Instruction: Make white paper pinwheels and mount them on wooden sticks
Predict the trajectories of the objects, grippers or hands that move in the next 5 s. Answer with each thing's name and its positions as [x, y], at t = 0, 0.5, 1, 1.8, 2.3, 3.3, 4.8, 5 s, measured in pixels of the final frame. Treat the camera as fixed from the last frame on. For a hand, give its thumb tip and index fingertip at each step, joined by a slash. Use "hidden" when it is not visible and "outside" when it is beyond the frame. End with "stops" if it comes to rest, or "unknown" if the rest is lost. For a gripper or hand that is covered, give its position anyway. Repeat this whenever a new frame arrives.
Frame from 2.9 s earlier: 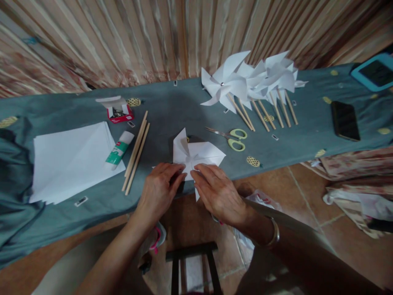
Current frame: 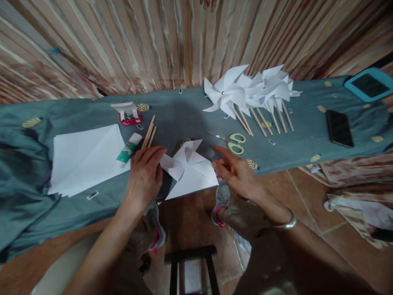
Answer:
left hand: [158, 164]/[169, 150] [192, 192]/[195, 184] [185, 191]/[187, 188] [189, 199]/[195, 189] [188, 198]/[197, 185] [190, 200]/[198, 189] [189, 195]/[196, 185] [189, 195]/[196, 185]
right hand: [214, 164]/[212, 148] [215, 166]/[204, 153] [216, 171]/[197, 168] [192, 175]/[189, 175] [190, 174]/[187, 177] [188, 173]/[184, 178] [199, 183]/[193, 180] [199, 182]/[192, 180]

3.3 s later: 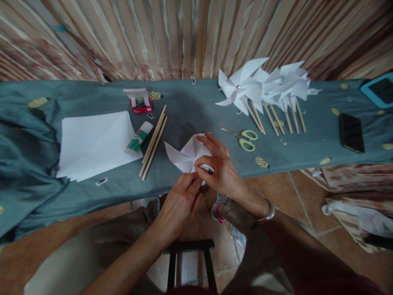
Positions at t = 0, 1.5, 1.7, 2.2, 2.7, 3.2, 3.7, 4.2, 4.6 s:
left hand: [199, 193]/[209, 182] [200, 188]/[207, 179] [199, 188]/[206, 178] [199, 187]/[206, 178] [199, 188]/[206, 179] [199, 188]/[205, 180] [198, 187]/[205, 179] [179, 178]/[185, 182] [169, 179]/[174, 179]
right hand: [199, 166]/[195, 171] [210, 176]/[204, 172] [210, 175]/[203, 173] [209, 173]/[199, 168] [206, 171]/[196, 166] [204, 172]/[194, 165] [202, 168]/[192, 166] [204, 162]/[193, 165] [202, 164]/[191, 165]

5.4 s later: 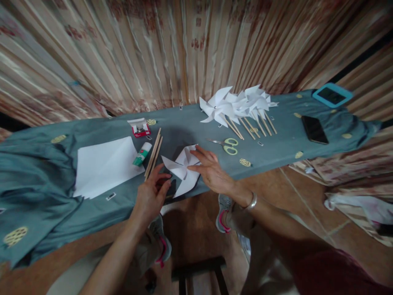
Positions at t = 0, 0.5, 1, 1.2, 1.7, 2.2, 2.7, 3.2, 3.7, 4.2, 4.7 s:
left hand: [171, 180]/[164, 165] [174, 178]/[163, 160] [185, 187]/[190, 178] [195, 192]/[200, 184] [193, 191]/[198, 179] [193, 189]/[197, 177] [194, 189]/[197, 176] [193, 188]/[198, 178] [193, 188]/[198, 178] [180, 183]/[184, 181] [184, 176]/[166, 156]
right hand: [201, 170]/[187, 170] [204, 160]/[189, 157] [214, 170]/[203, 167] [206, 172]/[203, 173] [192, 168]/[191, 169] [195, 171]/[192, 173] [198, 173]/[191, 171] stops

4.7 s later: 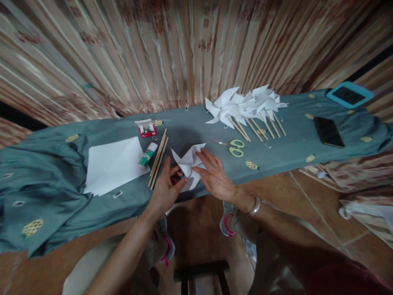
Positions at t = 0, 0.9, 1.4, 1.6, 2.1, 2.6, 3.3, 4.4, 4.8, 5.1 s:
white paper pinwheel without a stick: [190, 166] [192, 165] [193, 165] [192, 163] [186, 156] [181, 156] [177, 155] [182, 153] [184, 154] [185, 154]
left hand: [188, 177]/[170, 156] [193, 169]/[184, 153] [194, 167]/[183, 145] [195, 164]/[186, 148] [191, 158]/[184, 151] [185, 157]/[181, 149] [184, 157]/[176, 151] [183, 154]/[173, 144] stops
right hand: [201, 175]/[192, 170] [203, 174]/[193, 169] [203, 173]/[194, 166] [204, 171]/[192, 164] [199, 167]/[186, 157] [197, 167]/[180, 158] [193, 158]/[179, 157] [185, 159]/[185, 143] [185, 156]/[188, 142] [185, 156]/[187, 142]

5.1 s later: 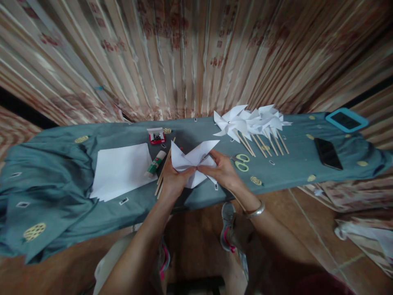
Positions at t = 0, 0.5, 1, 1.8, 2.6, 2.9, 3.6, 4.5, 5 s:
white paper pinwheel without a stick: [195, 166] [192, 166] [115, 153] [93, 158] [126, 158] [158, 158] [188, 152] [210, 158] [211, 160]
small metal thumbtack: hidden hidden hidden hidden [195, 159] hidden hidden [212, 160] [214, 161]
left hand: [196, 166]/[183, 151] [194, 168]/[183, 153] [118, 153]/[105, 149] [95, 160]/[84, 155] [128, 160]/[121, 154] [160, 160]/[152, 151] [190, 152]/[183, 150] [212, 159]/[199, 146] [213, 161]/[201, 147]
right hand: [197, 168]/[198, 154] [194, 169]/[197, 156] [179, 152]/[177, 154] [153, 138]/[155, 144] [195, 161]/[192, 161] [202, 167]/[196, 166] [211, 163]/[208, 165] [215, 162]/[213, 162] [215, 161]/[214, 160]

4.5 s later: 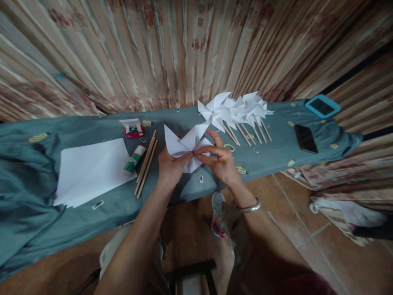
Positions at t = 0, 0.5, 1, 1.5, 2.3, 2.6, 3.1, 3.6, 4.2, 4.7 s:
small metal thumbtack: [193, 153] [195, 155] [194, 154] [210, 147] [195, 156] [195, 155] [195, 156] [194, 155] [192, 157] [192, 159]
right hand: [196, 155]/[195, 155] [196, 154]/[196, 153] [196, 156]/[196, 154] [210, 148]/[209, 147] [197, 156]/[196, 156] [198, 157]/[197, 156] [196, 156]/[196, 156] [196, 157]/[194, 157] [193, 158]/[195, 147] [192, 160]/[209, 129]

